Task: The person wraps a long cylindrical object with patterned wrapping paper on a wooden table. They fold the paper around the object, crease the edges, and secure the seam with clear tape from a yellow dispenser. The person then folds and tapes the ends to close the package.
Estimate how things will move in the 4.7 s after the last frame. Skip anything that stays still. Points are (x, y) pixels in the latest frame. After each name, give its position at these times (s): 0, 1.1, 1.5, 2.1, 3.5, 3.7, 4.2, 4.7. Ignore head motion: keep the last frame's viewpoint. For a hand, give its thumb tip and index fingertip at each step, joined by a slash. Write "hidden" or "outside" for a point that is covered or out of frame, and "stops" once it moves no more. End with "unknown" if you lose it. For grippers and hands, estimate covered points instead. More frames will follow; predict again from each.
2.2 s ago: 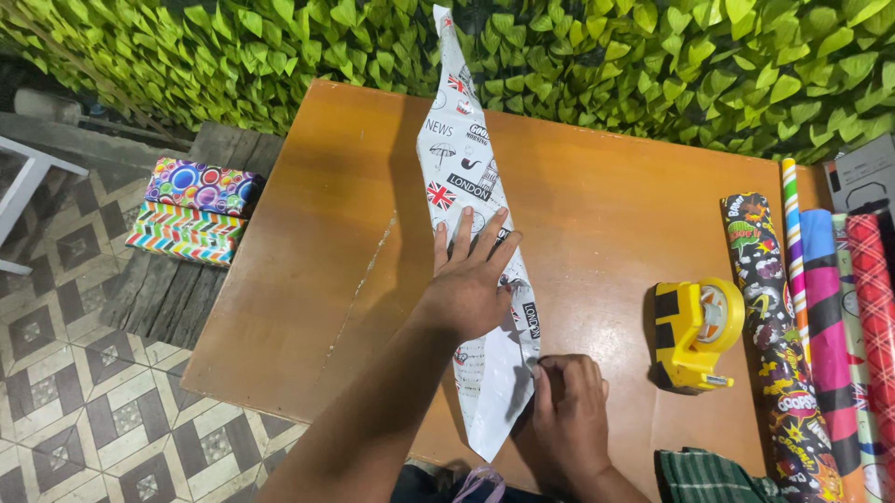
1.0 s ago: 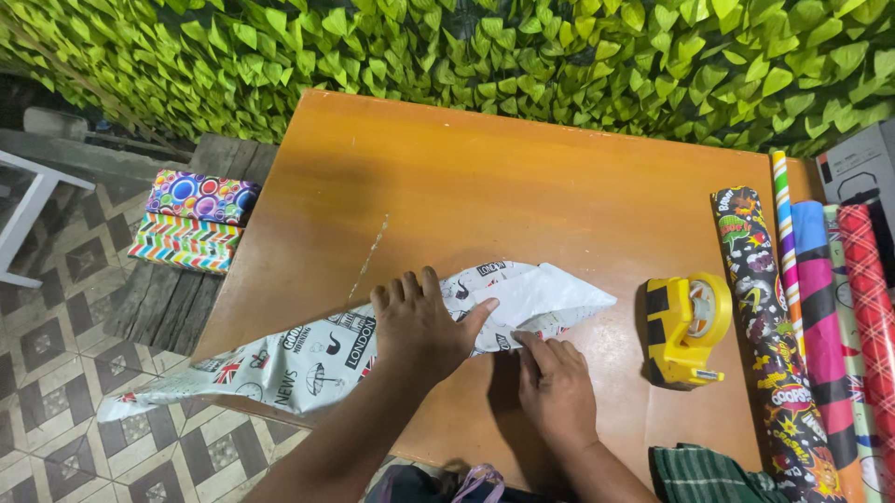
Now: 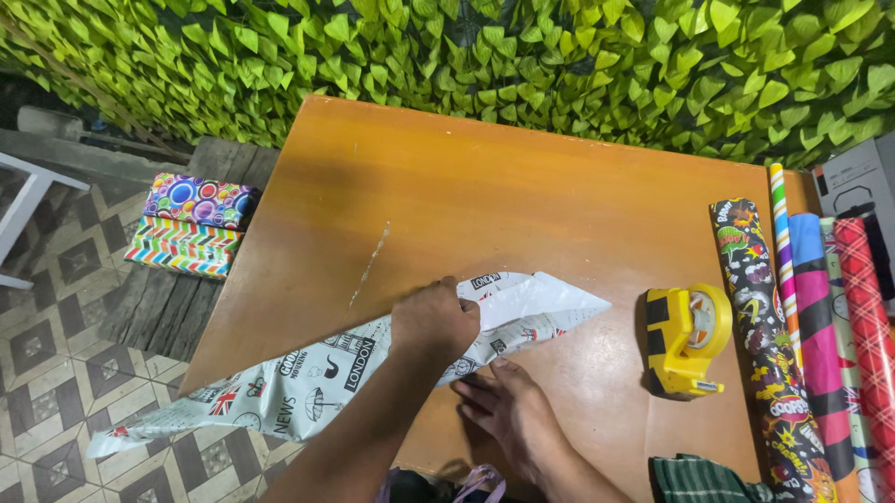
long package in white London-print wrapping paper: (352, 363) (362, 374) (362, 378) (373, 376) (480, 270) (481, 273) (478, 258) (482, 287)
left hand: (463, 303)/(448, 298) (481, 309)/(468, 287) (484, 315)/(474, 294) (498, 313)/(485, 291) (450, 248)/(447, 173) (452, 244)/(458, 163) (437, 335)/(466, 239) (455, 350)/(478, 278)
right hand: (501, 362)/(476, 362) (528, 323)/(556, 318) (527, 325)/(558, 310) (529, 327)/(529, 314) (522, 242)/(531, 208) (518, 248)/(527, 204) (545, 327)/(551, 263) (586, 394)/(583, 359)

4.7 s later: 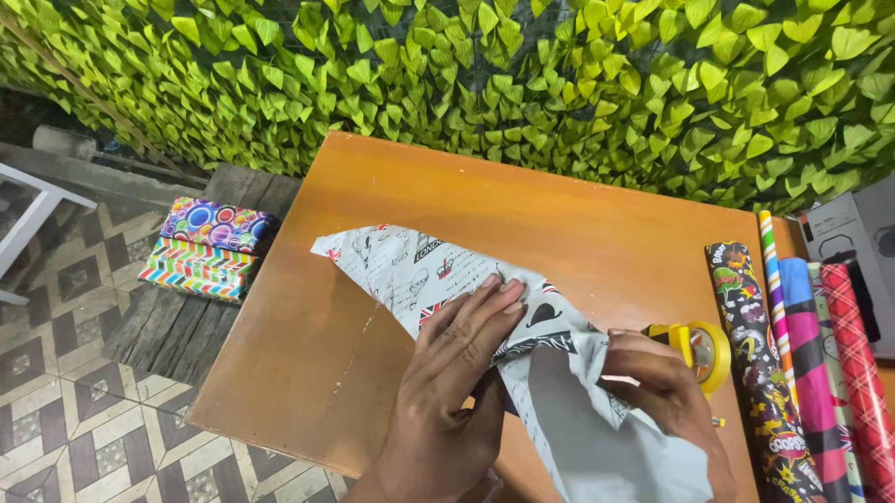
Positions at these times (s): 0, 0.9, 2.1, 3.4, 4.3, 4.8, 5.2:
long package in white London-print wrapping paper: (510, 319) (502, 318) (545, 324) (517, 280) (523, 301) (519, 300) (511, 312)
left hand: (487, 377)/(515, 311) (504, 380)/(525, 315) (500, 333)/(430, 236) (381, 443)/(368, 451) (424, 454)/(410, 455) (482, 404)/(447, 405) (440, 392)/(428, 400)
right hand: (604, 423)/(601, 389) (613, 448)/(638, 418) (552, 292)/(637, 133) (461, 355)/(455, 322) (505, 405)/(522, 405) (487, 422)/(508, 414) (494, 423)/(513, 412)

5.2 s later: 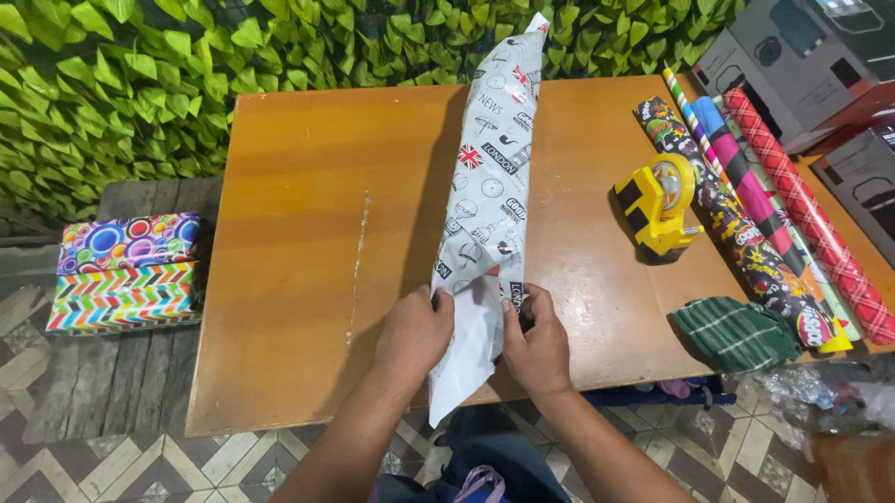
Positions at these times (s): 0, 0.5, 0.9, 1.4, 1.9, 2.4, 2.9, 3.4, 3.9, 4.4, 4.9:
long package in white London-print wrapping paper: (489, 196) (494, 198) (492, 198) (493, 196) (493, 197) (498, 190) (511, 189) (507, 175) stops
left hand: (449, 290)/(437, 309) (451, 308)/(442, 327) (452, 322)/(441, 338) (449, 342)/(424, 318) (453, 336)/(440, 334) (469, 330)/(449, 324) (507, 275)/(507, 223) (521, 232)/(542, 194) (520, 238)/(554, 207) (520, 237)/(553, 203) (518, 234)/(547, 202)
right hand: (505, 304)/(517, 290) (510, 301)/(520, 293) (516, 321)/(528, 326) (515, 315)/(534, 314) (519, 378)/(525, 350) (483, 416)/(492, 381) (544, 391)/(560, 365) (496, 300)/(522, 267) (507, 338)/(512, 318) (523, 345)/(525, 336) (518, 373)/(531, 348)

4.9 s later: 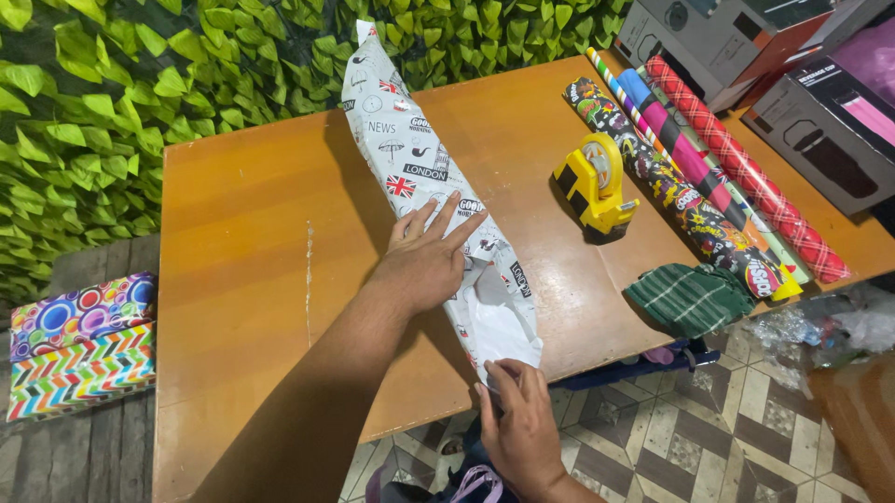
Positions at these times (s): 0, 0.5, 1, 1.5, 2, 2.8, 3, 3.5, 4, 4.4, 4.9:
long package in white London-print wrapping paper: (431, 197) (430, 196) (431, 195) (430, 196) (435, 195) (436, 197) (437, 198) (436, 203) (434, 201) (431, 199) (387, 207)
left hand: (455, 250)/(479, 213) (456, 250)/(478, 212) (455, 250)/(479, 211) (454, 250)/(478, 212) (458, 248)/(481, 212) (458, 250)/(480, 213) (456, 250)/(482, 213) (464, 293)/(484, 260) (463, 359)/(471, 341) (455, 348)/(460, 336) (422, 355)/(420, 339)
right hand: (479, 390)/(488, 362) (483, 390)/(491, 369) (487, 389)/(490, 378) (474, 388)/(482, 372) (489, 408)/(491, 390) (507, 440)/(525, 416) (472, 416)/(489, 385) (504, 388)/(505, 373) (509, 398)/(514, 370) (546, 387)/(545, 369) (535, 324)/(539, 305)

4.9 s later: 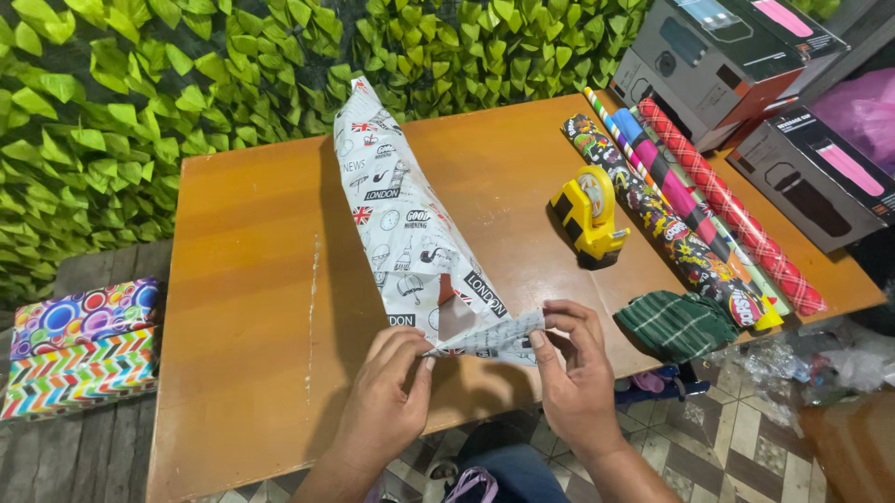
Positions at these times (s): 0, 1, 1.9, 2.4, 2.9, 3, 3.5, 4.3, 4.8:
long package in white London-print wrapping paper: (400, 224) (412, 237) (423, 218) (347, 358) (375, 393) (379, 390) (381, 395) (364, 398) (354, 403)
left hand: (429, 364)/(428, 348) (445, 373)/(437, 357) (450, 270)/(368, 153) (454, 332)/(402, 251) (476, 312)/(426, 300) (485, 308)/(441, 292) (493, 303)/(446, 273) (463, 291)/(444, 284) (454, 300)/(435, 307)
right hand: (536, 337)/(540, 319) (537, 342)/(525, 330) (696, 76)/(720, 15) (498, 276)/(495, 265) (493, 304)/(494, 296) (493, 303)/(494, 295) (496, 304)/(496, 290) (493, 331)/(473, 309) (470, 347)/(458, 309)

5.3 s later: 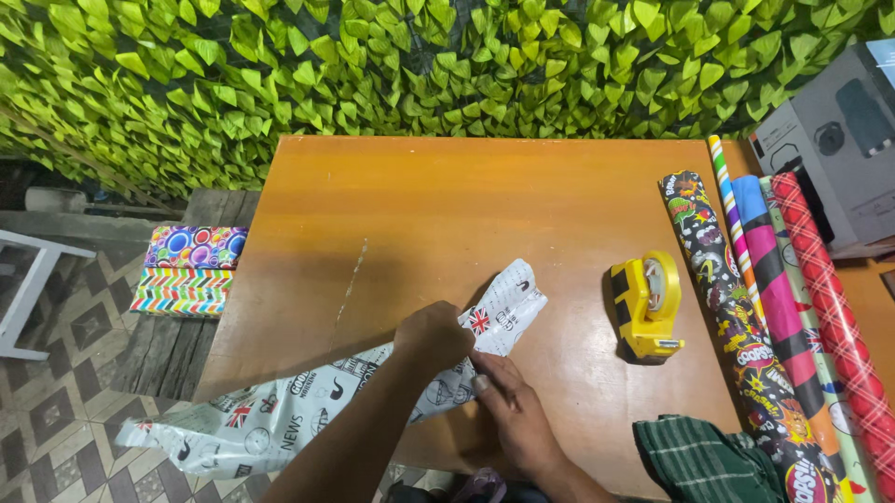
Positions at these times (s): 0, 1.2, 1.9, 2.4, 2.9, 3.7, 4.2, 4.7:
long package in white London-print wrapping paper: (343, 391) (419, 301) (424, 323) (421, 331) (421, 329) (422, 319) (444, 307) (437, 322)
left hand: (462, 333)/(457, 329) (430, 245)/(448, 231) (428, 288)/(451, 273) (422, 293)/(447, 280) (435, 291)/(462, 264) (437, 277)/(461, 264) (478, 250)/(497, 234) (480, 250)/(496, 234)
right hand: (479, 383)/(474, 358) (529, 222)/(530, 203) (598, 194)/(609, 169) (617, 204)/(619, 167) (628, 221)/(619, 197) (602, 228)/(585, 229) (532, 256)/(522, 240) (530, 254)/(523, 237)

